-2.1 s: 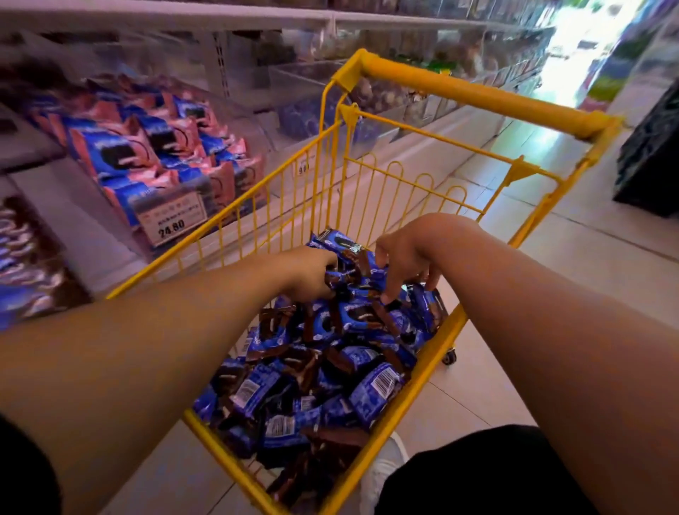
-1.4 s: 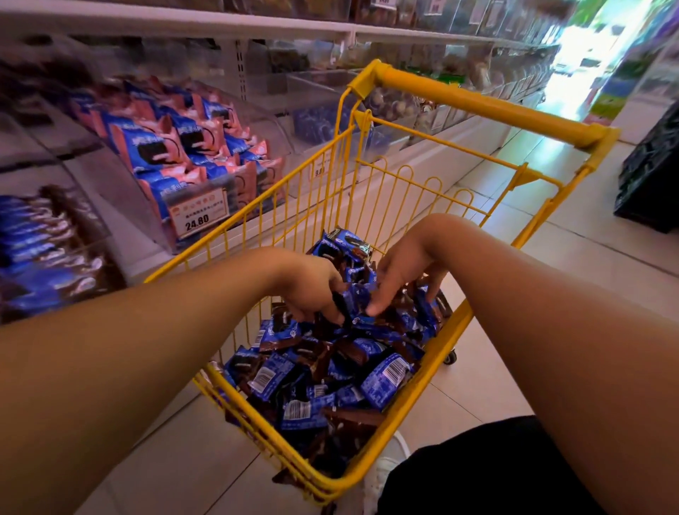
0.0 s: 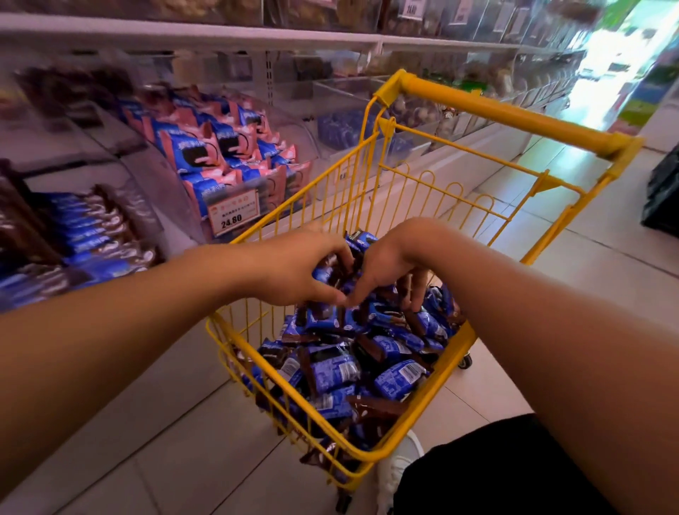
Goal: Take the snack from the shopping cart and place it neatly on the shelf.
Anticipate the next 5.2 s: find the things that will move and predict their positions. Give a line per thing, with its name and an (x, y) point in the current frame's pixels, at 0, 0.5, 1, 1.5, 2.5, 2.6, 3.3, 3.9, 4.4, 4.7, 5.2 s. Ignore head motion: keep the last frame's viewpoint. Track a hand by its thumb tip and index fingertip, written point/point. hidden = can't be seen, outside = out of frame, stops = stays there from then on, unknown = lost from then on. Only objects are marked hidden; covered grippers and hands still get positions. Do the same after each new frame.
bunch of blue and brown snack packets: (331, 276) (245, 254) (88, 196) outside (17, 192) outside outside outside outside outside outside
left hand: (349, 307)/(354, 265) (283, 278)/(281, 208) (127, 160)/(189, 183) (87, 197)/(108, 167) (95, 216)/(154, 196) (84, 214)/(137, 186) (8, 234)/outside outside outside outside (258, 249)/(254, 230)
right hand: (345, 308)/(373, 295) (340, 398)/(327, 354) (195, 199)/(184, 163) (202, 87)/(169, 173) (165, 162)/(146, 147) (147, 165)/(137, 140) (8, 208)/(16, 112) (14, 250)/outside (27, 272)/(13, 204) outside/(5, 258) (349, 305)/(354, 272)

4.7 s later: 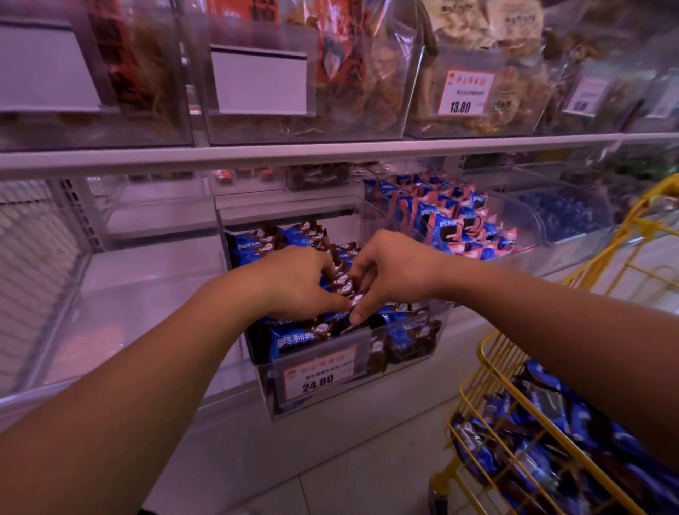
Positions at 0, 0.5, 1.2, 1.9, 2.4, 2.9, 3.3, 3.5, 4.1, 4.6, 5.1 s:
bunch of blue and brown snack packets: (342, 292) (388, 310) hidden hidden hidden hidden hidden hidden hidden hidden hidden
blue and brown snack packet: hidden hidden hidden hidden hidden (595, 314) (458, 276) (430, 307) (345, 231) (321, 238) (321, 235)
blue and brown snack packets: hidden hidden hidden hidden (678, 505) (669, 343) (521, 291) (501, 281) (433, 237) (375, 286) (353, 311)
left hand: (356, 302)/(339, 281) (622, 354)/(600, 331) (563, 430)/(565, 400) (589, 448)/(580, 402) (575, 434)/(578, 395) (606, 347)/(619, 335) (458, 304)/(457, 277) (449, 283)/(463, 273) (349, 220)/(337, 213) (327, 227)/(311, 222) (327, 222)/(312, 218)
right hand: (352, 322)/(354, 300) (647, 423)/(626, 381) outside/(611, 412) outside/(625, 434) outside/(644, 469) outside/(626, 353) (534, 326)/(506, 268) (498, 318)/(487, 264) (432, 269)/(436, 236) (381, 302)/(393, 253) (377, 312)/(374, 295)

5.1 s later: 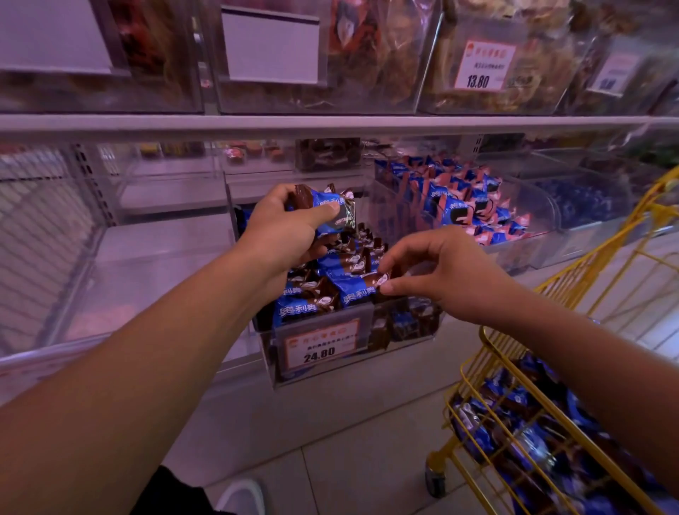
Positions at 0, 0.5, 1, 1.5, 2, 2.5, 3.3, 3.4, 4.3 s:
blue and brown snack packet: (329, 210) (338, 212) (380, 220) (350, 203) (348, 215) (349, 217) hidden hidden hidden
left hand: (336, 197)/(321, 193) (348, 205)/(332, 195) (384, 229)/(377, 209) (356, 238)/(328, 213) (345, 247)/(323, 223) (348, 247)/(323, 229) (667, 388)/(634, 348) (636, 410)/(605, 357) (593, 412)/(590, 385)
right hand: (382, 288)/(380, 271) (382, 266)/(371, 251) (386, 248)/(369, 222) (355, 219)/(350, 188) (344, 216)/(339, 198) (342, 215)/(340, 197) outside outside outside/(675, 446)

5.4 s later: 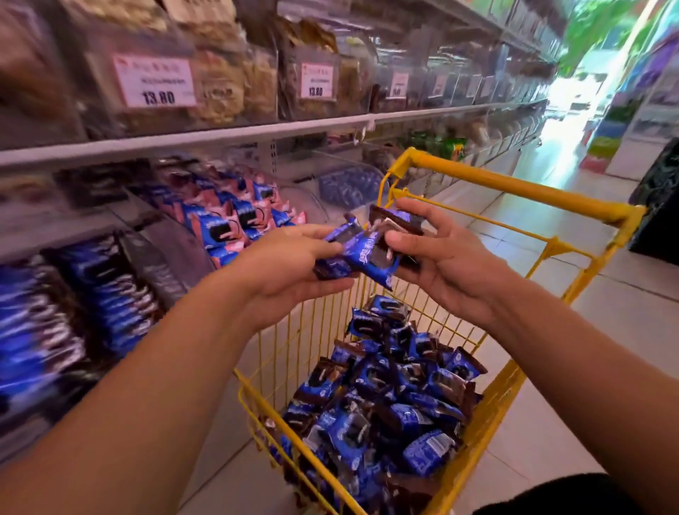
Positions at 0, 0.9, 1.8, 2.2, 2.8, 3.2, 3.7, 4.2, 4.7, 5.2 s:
bunch of blue and brown snack packets: (366, 248) (352, 240) (336, 228) (340, 226) (312, 236) (107, 226) (82, 248) (97, 269) hidden hidden
left hand: (342, 250)/(356, 239) (353, 274)/(350, 245) (322, 224)/(327, 225) (324, 229)/(321, 202) (303, 218)/(318, 208) (68, 197)/(78, 193) (20, 214)/(7, 211) (62, 293)/(44, 275) (145, 215)/(138, 239) (375, 432)/(358, 399)
right hand: (391, 238)/(388, 203) (380, 217)/(390, 197) (361, 246)/(347, 209) (351, 240)/(372, 181) (302, 274)/(312, 194) (80, 256)/(88, 209) (87, 284)/(75, 233) (105, 296)/(92, 246) (200, 249)/(235, 241) (418, 432)/(399, 392)

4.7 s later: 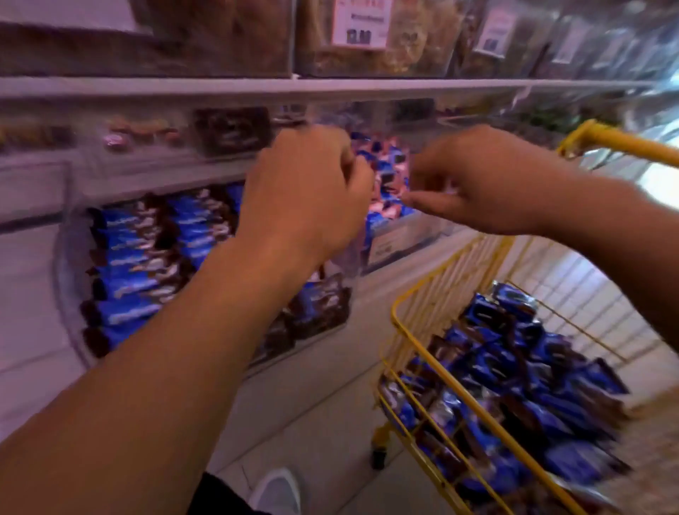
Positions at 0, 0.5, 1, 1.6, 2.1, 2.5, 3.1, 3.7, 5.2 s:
bunch of blue and brown snack packets: hidden hidden (509, 387) (487, 367) (609, 259) (586, 237) (546, 217) (520, 258) (277, 233)
left hand: (369, 155)/(346, 181) (517, 429)/(486, 390) (525, 385)/(524, 365) (508, 358)/(491, 351) (561, 252)/(573, 256) (599, 242)/(589, 229) (539, 200)/(557, 208) (508, 313)/(515, 228) (235, 227)/(217, 214)
right hand: (399, 200)/(418, 198) (573, 443)/(533, 393) (583, 410)/(550, 401) (569, 467)/(532, 422) outside/(624, 239) (594, 240)/(569, 231) (589, 200)/(550, 211) (535, 310)/(524, 201) (288, 274)/(250, 203)

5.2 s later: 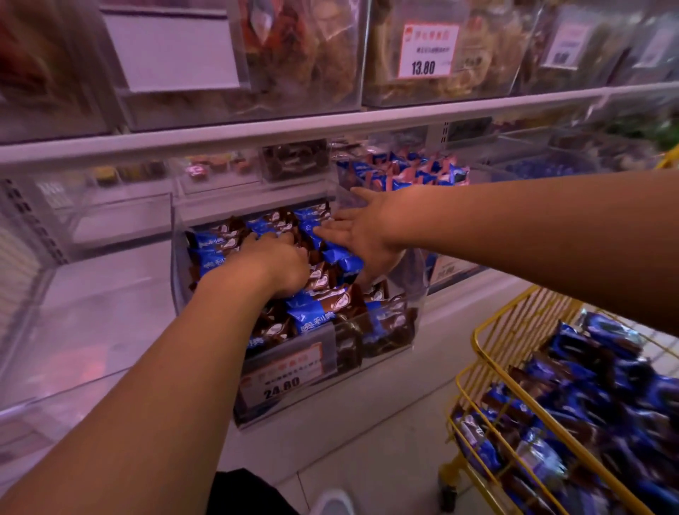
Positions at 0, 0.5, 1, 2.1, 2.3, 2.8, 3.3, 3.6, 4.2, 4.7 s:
bunch of blue and brown snack packets: (339, 253) (353, 247) stops
bunch of blue and brown snack packets: hidden hidden hidden (642, 286) (636, 309) (594, 249) (614, 253) (623, 247) (638, 240) (624, 199)
left hand: (302, 247)/(285, 234) (618, 305)/(572, 308) (569, 481)/(555, 429) (628, 217)/(625, 254) (671, 284)/(663, 291) (623, 236)/(599, 217) (616, 222)/(608, 236) (634, 243)/(634, 227) (657, 220)/(653, 244) (643, 256)/(581, 192)
right hand: (350, 291)/(315, 224) (642, 394)/(637, 364) outside outside outside/(647, 333) (629, 331)/(606, 312) outside/(664, 224) outside outside/(654, 201) (657, 209)/(580, 215)

